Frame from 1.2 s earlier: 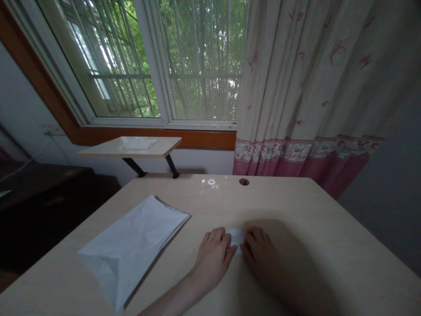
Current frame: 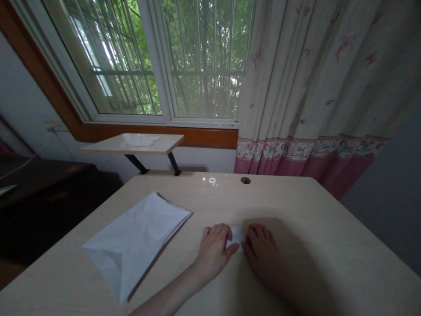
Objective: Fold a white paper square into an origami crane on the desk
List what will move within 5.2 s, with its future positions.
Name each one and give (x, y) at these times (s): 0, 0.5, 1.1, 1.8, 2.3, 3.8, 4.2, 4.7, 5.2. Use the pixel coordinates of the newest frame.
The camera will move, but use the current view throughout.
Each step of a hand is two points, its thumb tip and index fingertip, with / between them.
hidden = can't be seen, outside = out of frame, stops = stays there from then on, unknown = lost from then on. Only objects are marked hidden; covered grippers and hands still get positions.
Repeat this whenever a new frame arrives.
left hand: (235, 245)/(231, 242) (236, 246)/(230, 244) (233, 249)/(230, 244) (231, 263)/(247, 251) (236, 266)/(244, 253) (235, 246)/(231, 239) (225, 237)/(229, 235) (238, 265)/(232, 237) (232, 247)/(237, 241)
right hand: (248, 241)/(245, 239) (253, 243)/(246, 231) (257, 243)/(247, 231) (258, 243)/(247, 231) (257, 243)/(246, 231) (257, 249)/(241, 239) (258, 253)/(242, 246) (256, 257)/(241, 253) (255, 256)/(241, 251)

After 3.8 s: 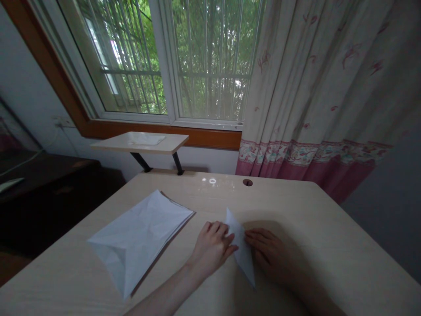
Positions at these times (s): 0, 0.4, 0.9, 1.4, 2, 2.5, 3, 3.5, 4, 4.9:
left hand: (236, 247)/(232, 240) (227, 238)/(230, 236) (239, 266)/(233, 238) (233, 248)/(238, 242) (234, 250)/(238, 242) (234, 249)/(238, 245) (233, 248)/(234, 250) (233, 249)/(234, 252) (234, 250)/(234, 251) (236, 249)/(231, 251)
right hand: (258, 251)/(243, 241) (259, 255)/(243, 247) (257, 259)/(243, 254) (257, 257)/(242, 252) (251, 251)/(240, 238) (251, 247)/(242, 243) (248, 250)/(246, 252) stops

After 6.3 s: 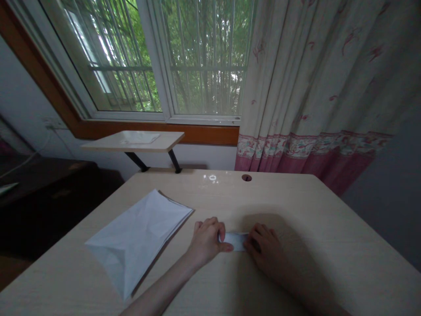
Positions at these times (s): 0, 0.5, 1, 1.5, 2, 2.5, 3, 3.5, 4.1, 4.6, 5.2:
left hand: (233, 247)/(222, 241) (233, 249)/(237, 225) (235, 251)/(237, 231) (237, 251)/(244, 242) (237, 251)/(241, 245) (236, 250)/(243, 247) (235, 247)/(243, 249) (234, 241)/(240, 244) (231, 232)/(229, 234) (230, 231)/(221, 234) (228, 230)/(223, 233)
right hand: (249, 243)/(249, 246) (254, 243)/(254, 241) (262, 245)/(258, 242) (260, 246)/(249, 239) (258, 249)/(241, 245) (256, 251)/(239, 247) (252, 251)/(239, 247) (250, 242)/(241, 243) (250, 235)/(250, 236) (253, 234)/(255, 234) (258, 249)/(238, 238)

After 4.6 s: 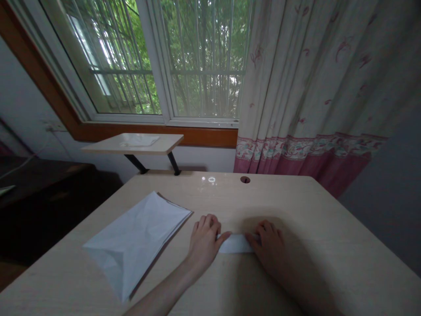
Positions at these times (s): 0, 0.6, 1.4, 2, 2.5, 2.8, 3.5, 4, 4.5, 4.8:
left hand: (228, 233)/(220, 236) (227, 232)/(221, 235) (222, 235)/(216, 233) (212, 237)/(211, 233) (222, 228)/(222, 230) (225, 238)/(224, 232) (226, 236)/(221, 235) (230, 247)/(226, 232) (228, 242)/(229, 234) (227, 240)/(229, 233)
right hand: (251, 235)/(253, 236) (256, 250)/(237, 240) (246, 256)/(232, 240) (245, 257)/(232, 240) (246, 255)/(232, 239) (250, 250)/(233, 240) (254, 244)/(243, 238) (256, 242)/(248, 245) stops

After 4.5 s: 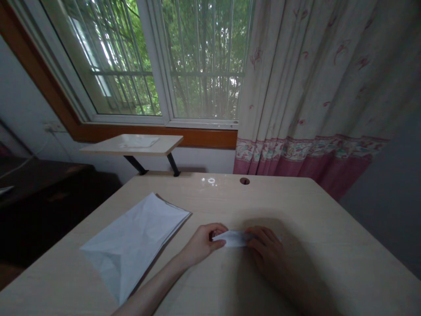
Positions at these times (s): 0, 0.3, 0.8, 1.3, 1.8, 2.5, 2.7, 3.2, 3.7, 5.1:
folded white origami paper: (237, 239) (237, 238) (237, 236) (236, 238) (238, 240) (236, 240) (237, 242) (237, 244) (238, 247) (237, 249)
left hand: (227, 244)/(229, 236) (226, 242)/(229, 235) (221, 245)/(229, 230) (234, 247)/(233, 231) (231, 242)/(235, 237) (232, 246)/(238, 239) (231, 247)/(237, 240) (230, 248)/(231, 253) (235, 252)/(234, 253) (229, 254)/(236, 251)
right hand: (256, 245)/(248, 248) (255, 244)/(247, 246) (256, 243)/(248, 244) (250, 247)/(242, 245) (253, 245)/(244, 239) (253, 246)/(241, 243) (253, 245)/(244, 242) (247, 250)/(241, 253) (246, 253)/(241, 257) (254, 254)/(240, 252)

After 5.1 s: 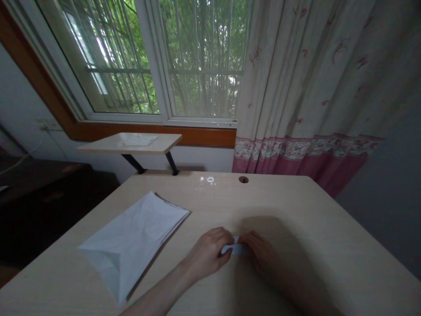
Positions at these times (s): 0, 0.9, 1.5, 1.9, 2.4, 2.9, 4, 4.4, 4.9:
folded white origami paper: (236, 247) (236, 247) (234, 246) (236, 240) (237, 236) (236, 236) (236, 235) (235, 243) (234, 248)
left hand: (228, 252)/(235, 248) (228, 253)/(234, 243) (230, 253)/(235, 242) (232, 245)/(235, 235) (230, 245)/(234, 232) (232, 250)/(233, 232) (228, 238)/(232, 227) (228, 236)/(229, 224) (227, 236)/(230, 239)
right hand: (252, 251)/(239, 250) (246, 244)/(240, 243) (246, 252)/(236, 241) (246, 245)/(237, 232) (246, 243)/(238, 227) (243, 245)/(238, 227) (246, 244)/(240, 229) (244, 248)/(234, 243) (243, 251)/(233, 252)

